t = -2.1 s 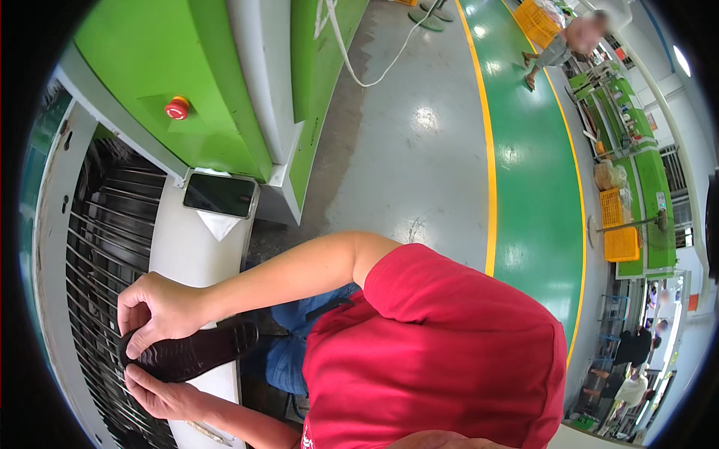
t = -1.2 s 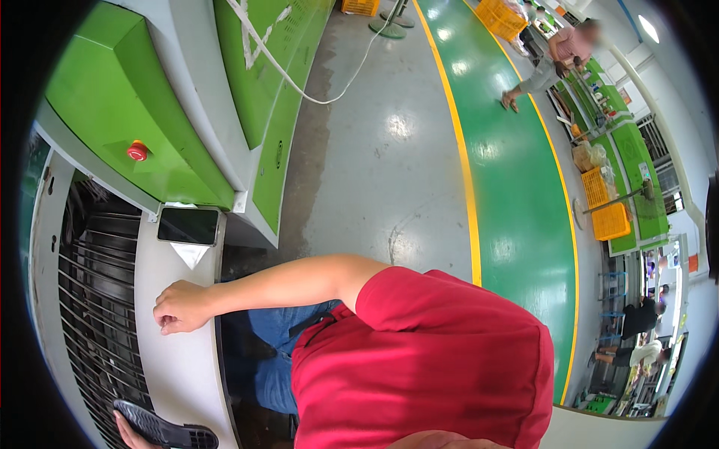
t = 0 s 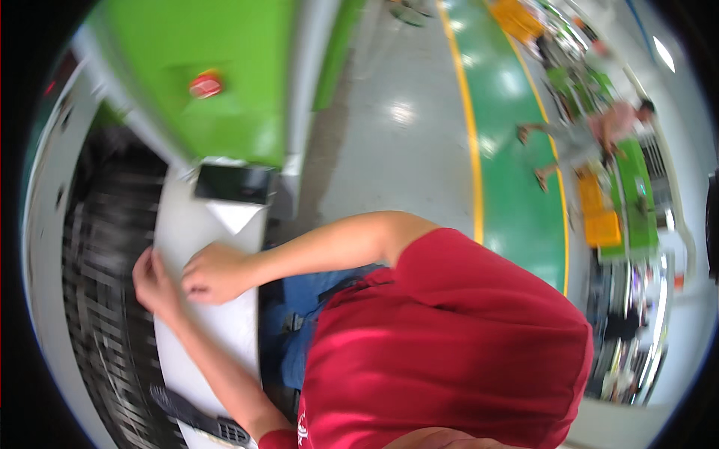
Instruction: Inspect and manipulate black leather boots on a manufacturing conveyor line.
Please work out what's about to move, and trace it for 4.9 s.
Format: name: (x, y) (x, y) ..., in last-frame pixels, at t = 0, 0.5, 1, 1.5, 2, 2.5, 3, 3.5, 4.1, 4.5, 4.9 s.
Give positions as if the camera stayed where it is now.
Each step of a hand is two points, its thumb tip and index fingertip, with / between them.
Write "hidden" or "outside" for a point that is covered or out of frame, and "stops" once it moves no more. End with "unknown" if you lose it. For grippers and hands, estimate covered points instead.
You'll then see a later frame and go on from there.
tall black leather boot: hidden hidden hidden hidden (125, 260) (175, 246) (201, 328) (211, 359) (189, 432) (176, 432) (197, 439)
left hand: (152, 251)/(147, 250) (131, 271)/(134, 267) (136, 257)/(139, 254) (142, 246)/(146, 247) (101, 305)/(108, 331) (143, 300)/(154, 281) (110, 317)/(68, 309) (175, 393)/(139, 392) (180, 447)/(167, 447) (202, 439)/(146, 434) (171, 433)/outside
right hand: (197, 298)/(202, 293) (120, 266)/(110, 232) (125, 156)/(110, 114) (103, 143)/(113, 143) (121, 253)/(128, 235) (172, 286)/(189, 286) (160, 345)/(152, 337) (124, 306)/(121, 309) (136, 386)/(152, 377) (143, 398)/(146, 382) (137, 418)/(147, 412)

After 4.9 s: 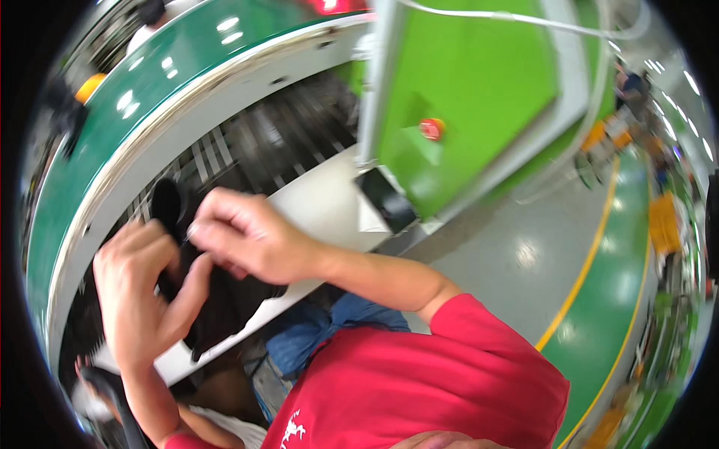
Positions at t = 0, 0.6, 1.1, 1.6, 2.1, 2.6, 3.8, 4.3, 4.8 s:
tall black leather boot: (213, 286) (225, 267) (218, 276) (215, 280) (234, 237) (330, 281) (336, 254) (357, 231) (366, 218)
left hand: (203, 263)/(165, 277) (183, 257)/(159, 275) (175, 267)/(156, 286) (175, 265)/(165, 286) (209, 202)/(241, 191) (320, 259)/(322, 258) (248, 155)/(239, 146) (215, 179)/(222, 174) (186, 230)/(183, 233)
right hand: (195, 232)/(203, 239) (242, 239)/(250, 250) (268, 246)/(269, 255) (269, 239)/(272, 250) (286, 217)/(281, 220) (240, 189)/(245, 192) (284, 183)/(257, 210) (298, 176)/(263, 213) (313, 180)/(273, 221)

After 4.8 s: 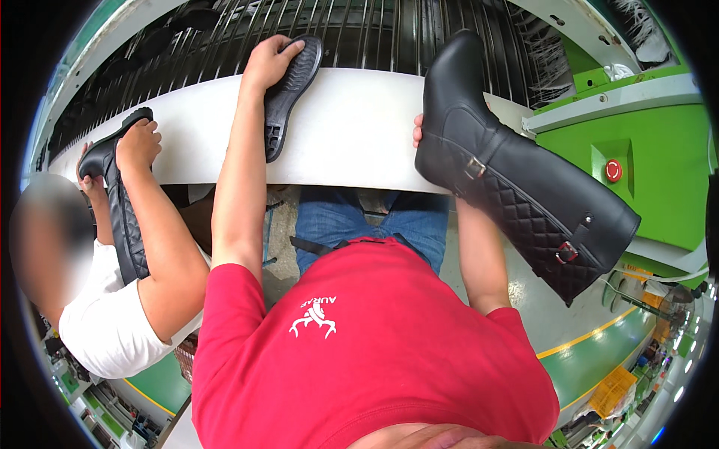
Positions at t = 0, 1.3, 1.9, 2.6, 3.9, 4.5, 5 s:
black rubber boot sole: (285, 97) (397, 56) (393, 62) (393, 62) (403, 67) (416, 77) (416, 90)
tall black leather boot: (506, 174) (435, 240) (429, 241) (429, 240) (430, 248) (436, 257) (439, 260)
left hand: (304, 44)/(294, 45) (411, 86)/(399, 26) (433, 108)/(415, 44) (431, 108)/(417, 48) (438, 120)/(423, 57) (438, 142)/(424, 53) (446, 141)/(439, 66)
right hand: (484, 103)/(421, 102) (462, 163)/(403, 138) (442, 178)/(402, 143) (449, 183)/(402, 147) (461, 191)/(407, 148) (456, 203)/(408, 147) (463, 204)/(409, 155)

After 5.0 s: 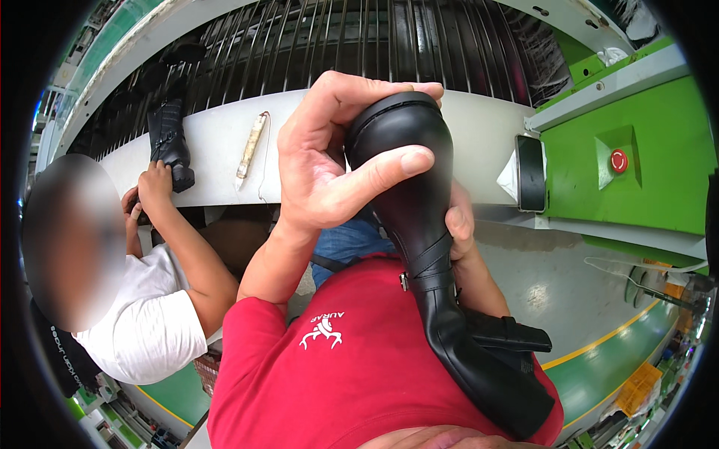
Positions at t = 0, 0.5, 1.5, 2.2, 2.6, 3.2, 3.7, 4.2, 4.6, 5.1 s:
black rubber boot sole: (380, 106) (396, 100) (436, 131) (426, 160) (420, 158) (431, 149) (400, 118) (297, 42) (167, 46) (320, 162)
tall black leather boot: (429, 269) (438, 274) (493, 246) (510, 232) (500, 243) (505, 249) (475, 255) (426, 221) (428, 180) (447, 152)
left hand: (418, 151)/(404, 77) (441, 148)/(431, 80) (424, 147)/(438, 113) (439, 148)/(441, 114) (424, 152)/(431, 138) (428, 175)/(433, 144) (446, 150)/(429, 98) (320, 109)/(319, 72) (196, 146)/(224, 91) (367, 225)/(384, 184)
right hand: (455, 212)/(404, 167) (467, 202)/(403, 167) (490, 154)/(434, 167) (494, 161)/(442, 154) (514, 160)/(435, 153) (510, 150)/(430, 159) (495, 150)/(431, 138) (408, 217)/(430, 162) (386, 217)/(382, 183) (388, 187)/(382, 134)

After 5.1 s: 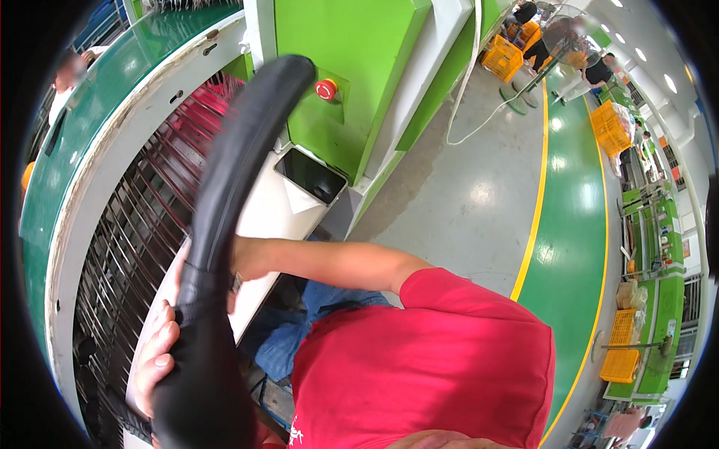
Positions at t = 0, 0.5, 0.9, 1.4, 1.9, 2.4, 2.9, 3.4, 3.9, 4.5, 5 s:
black rubber boot sole: (181, 345) (283, 316) (289, 287) (283, 292) (286, 292) (288, 285) (283, 293) (283, 294) (292, 284) (291, 285) (281, 280)
tall black leather boot: (208, 269) (218, 249) (222, 257) (231, 261) (228, 270) (228, 268) (225, 278) (221, 291) (218, 297) stops
left hand: (195, 366)/(162, 350) (287, 313)/(272, 275) (291, 291)/(277, 256) (289, 296)/(268, 292) (289, 293)/(272, 289) (291, 284)/(272, 283) (290, 291)/(271, 290) (285, 273)/(268, 285) (289, 298)/(272, 288) (292, 285)/(276, 277) (286, 275)/(266, 271)
right hand: (226, 314)/(190, 292) (240, 249)/(227, 241) (324, 276)/(304, 248) (317, 275)/(303, 261) (316, 269)/(311, 260) (324, 258)/(312, 244) (313, 273)/(293, 269) (308, 275)/(296, 271) (311, 270)/(290, 260) (308, 274)/(295, 266) (303, 270)/(293, 259)

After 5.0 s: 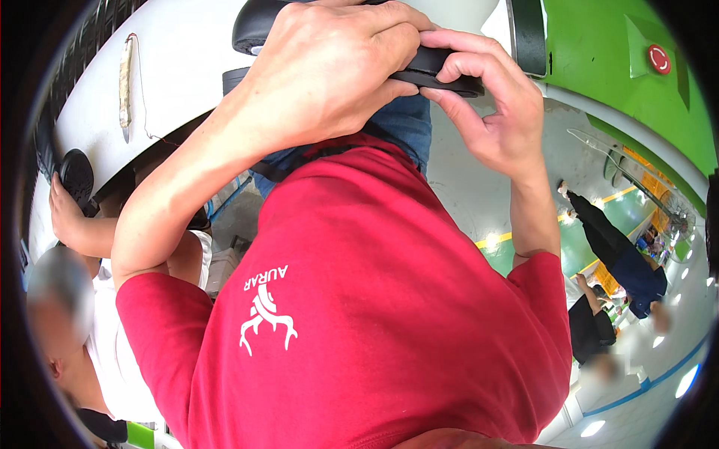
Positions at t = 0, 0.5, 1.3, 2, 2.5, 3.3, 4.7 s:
black rubber boot sole: (407, 79) (414, 77) (389, 78) (377, 80) (388, 87) outside (595, 12)
tall black leather boot: (267, 16) outside outside outside outside outside outside
left hand: (429, 85)/(422, 54) (403, 86)/(396, 59) (393, 90)/(384, 53) (358, 88)/(344, 67) (368, 146)/(370, 24) unknown
right hand: (434, 92)/(451, 75) (442, 91)/(462, 58) (444, 101)/(465, 53) (397, 91)/(420, 31) (432, 90)/(449, 27) (593, 8)/outside (621, 15)/outside

